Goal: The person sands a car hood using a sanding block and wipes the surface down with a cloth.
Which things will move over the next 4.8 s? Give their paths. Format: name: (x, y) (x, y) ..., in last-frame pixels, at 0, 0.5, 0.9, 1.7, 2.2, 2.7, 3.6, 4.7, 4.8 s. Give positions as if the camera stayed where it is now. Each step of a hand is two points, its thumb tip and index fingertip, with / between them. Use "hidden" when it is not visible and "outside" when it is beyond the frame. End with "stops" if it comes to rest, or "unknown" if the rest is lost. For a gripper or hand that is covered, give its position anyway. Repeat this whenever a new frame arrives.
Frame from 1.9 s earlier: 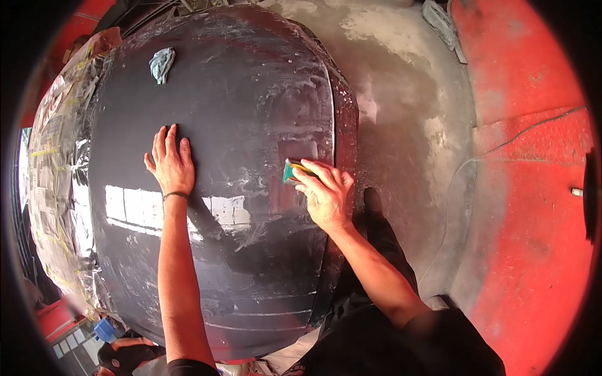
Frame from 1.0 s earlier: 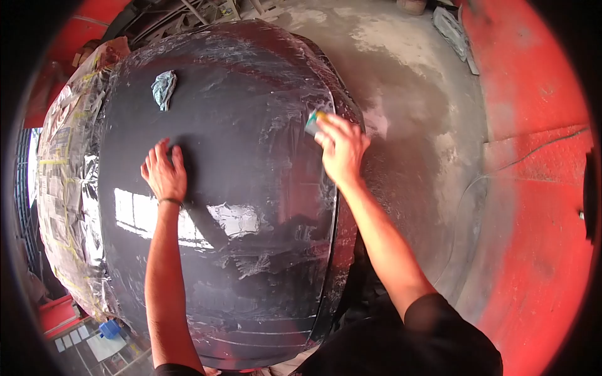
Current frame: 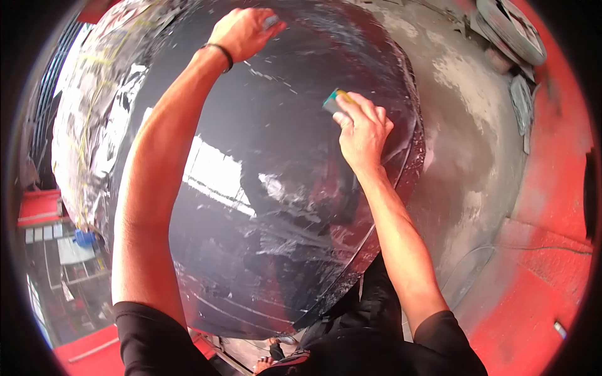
sanding block wrapped in grey sandpaper: (336, 102) (244, 150) (259, 107) (319, 53) (317, 96) (232, 214) (164, 187) (167, 126) (170, 127)
light blue cloth: (269, 22) (169, 152) (174, 176) (173, 179) (175, 179) (152, 203) (148, 206) stops
left hand: (277, 26)/(271, 23) (174, 149)/(164, 146) (178, 179)/(169, 166) (179, 181)/(171, 167) (178, 179)/(169, 166) (160, 204)/(151, 195) (157, 206)/(148, 196) (150, 205)/(140, 199) (151, 205)/(141, 199)
right hand: (338, 119)/(336, 103) (255, 164)/(249, 150) (269, 120)/(264, 105) (323, 67)/(326, 54) (317, 108)/(323, 91) (247, 223)/(235, 214) (174, 194)/(167, 185) (174, 134)/(169, 124) (176, 134)/(172, 123)

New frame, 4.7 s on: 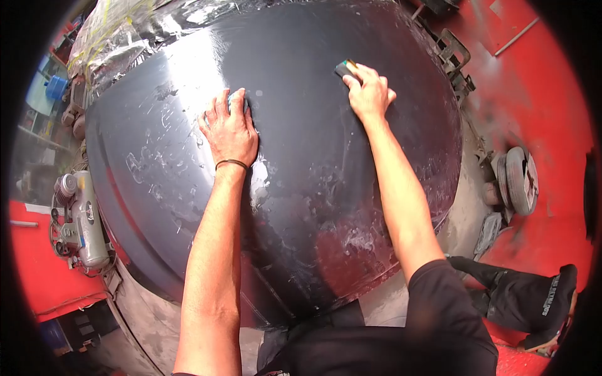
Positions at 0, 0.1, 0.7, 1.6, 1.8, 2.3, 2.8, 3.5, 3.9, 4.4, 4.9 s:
sanding block wrapped in grey sandpaper: (345, 70) (346, 74) (391, 203) (393, 250) (425, 219) (422, 233) (389, 263) (416, 245) (417, 250) (425, 244) (422, 223)
light blue cloth: (241, 103) (240, 104) (244, 104) (305, 124) (305, 125) (304, 125) (303, 125) (301, 123) (299, 124) (302, 123) (307, 125)
left hand: (246, 108)/(241, 90) (246, 109)/(241, 91) (246, 107)/(241, 90) (310, 131)/(308, 110) (309, 130)/(307, 110) (306, 130)/(306, 110) (306, 129)/(306, 110) (302, 129)/(301, 109) (303, 129)/(303, 109) (303, 130)/(304, 110) (306, 132)/(308, 112)
right hand: (346, 82)/(347, 71) (347, 84)/(350, 73) (392, 215)/(399, 204) (381, 255)/(398, 247) (417, 221)/(428, 217) (414, 240)/(424, 234) (380, 271)/(393, 265) (405, 253)/(417, 247) (409, 253)/(420, 250) (419, 245)/(428, 242) (415, 234)/(426, 224)

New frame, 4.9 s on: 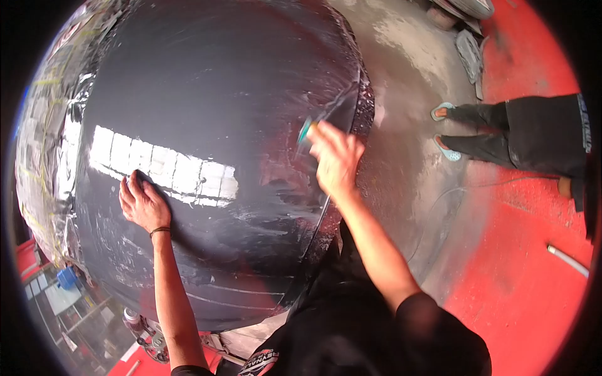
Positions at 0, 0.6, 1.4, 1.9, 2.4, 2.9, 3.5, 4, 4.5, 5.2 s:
sanding block wrapped in grey sandpaper: (308, 133) (306, 49) (186, 106) (187, 75) (179, 60) (175, 83) (259, 58) (246, 23) (333, 70) (242, 20)
light blue cloth: (139, 179) (138, 180) (130, 184) stops
right hand: (314, 148)/(311, 130) (316, 66)/(310, 51) (202, 113)/(189, 106) (197, 78)/(187, 71) (192, 60)/(179, 57) (190, 81)/(175, 79) (276, 64)/(259, 55) (261, 30)/(246, 19) (338, 84)/(332, 67) (246, 28)/(243, 19)

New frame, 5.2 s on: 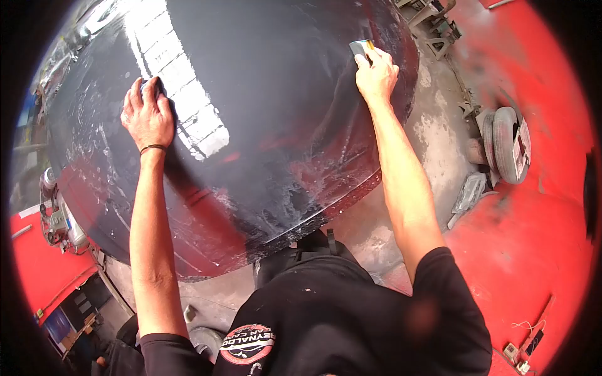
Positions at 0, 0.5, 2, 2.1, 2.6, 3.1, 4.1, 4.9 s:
sanding block wrapped in grey sandpaper: (361, 50) (352, 89) (302, 204) (331, 186) (348, 183) (366, 177) (278, 191) (265, 146)
light blue cloth: (150, 89) (150, 90) (132, 110) stops
right hand: (358, 60)/(362, 49) (340, 94)/(357, 85) (294, 203)/(313, 195) (319, 189)/(337, 183) (340, 185)/(355, 182) (359, 179)/(371, 177) (271, 203)/(271, 193) (265, 163)/(263, 148)

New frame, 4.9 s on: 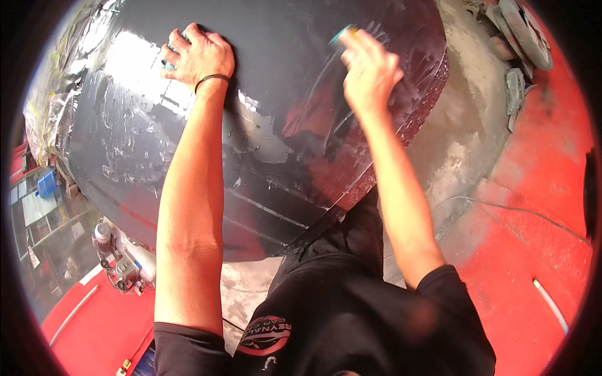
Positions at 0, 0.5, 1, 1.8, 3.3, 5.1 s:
sanding block wrapped in grey sandpaper: (344, 37) (316, 87) (424, 150) (482, 182) (431, 164) (387, 46)
light blue cloth: (170, 65) (170, 65) (206, 94) (459, 210) (435, 185) outside
left hand: (209, 32)/(194, 24) (207, 34)/(193, 24) (210, 91)/(197, 77) (480, 199)/(473, 170) (450, 175)/(414, 151) (371, 56)/(390, 45)
right hand: (351, 54)/(343, 39) (319, 110)/(316, 91) (420, 154)/(428, 142) (498, 174)/(480, 177) (382, 92)/(372, 77) outside

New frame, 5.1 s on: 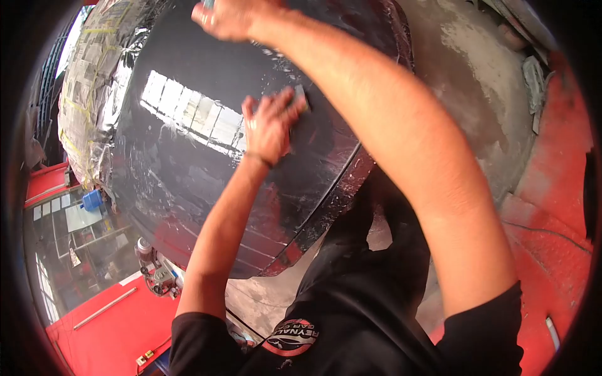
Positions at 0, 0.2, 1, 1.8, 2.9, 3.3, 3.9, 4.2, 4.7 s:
sanding block wrapped in grey sandpaper: (298, 98) (293, 80) (367, 68) (384, 91) (326, 109) (287, 114) (267, 143) (272, 143) (283, 69)
light blue cloth: (208, 5) (348, 15) (382, 148) (378, 148) (401, 142) (371, 160) (385, 167) (228, 70) (207, 72)
left hand: (285, 114)/(301, 96) (285, 112)/(296, 93) (354, 87)/(370, 75) (373, 103)/(387, 90) (310, 133)/(328, 115) (277, 144)/(290, 122) (265, 155)/(268, 137) (270, 163)/(274, 145) (276, 81)/(284, 62)
right hand: (195, 19)/(223, 11) outside (368, 140)/(390, 146) (371, 140)/(394, 145) (376, 137)/(400, 136) (365, 129)/(363, 146) (373, 129)/(374, 145) (220, 72)/(243, 48) (349, 146)/(373, 115)

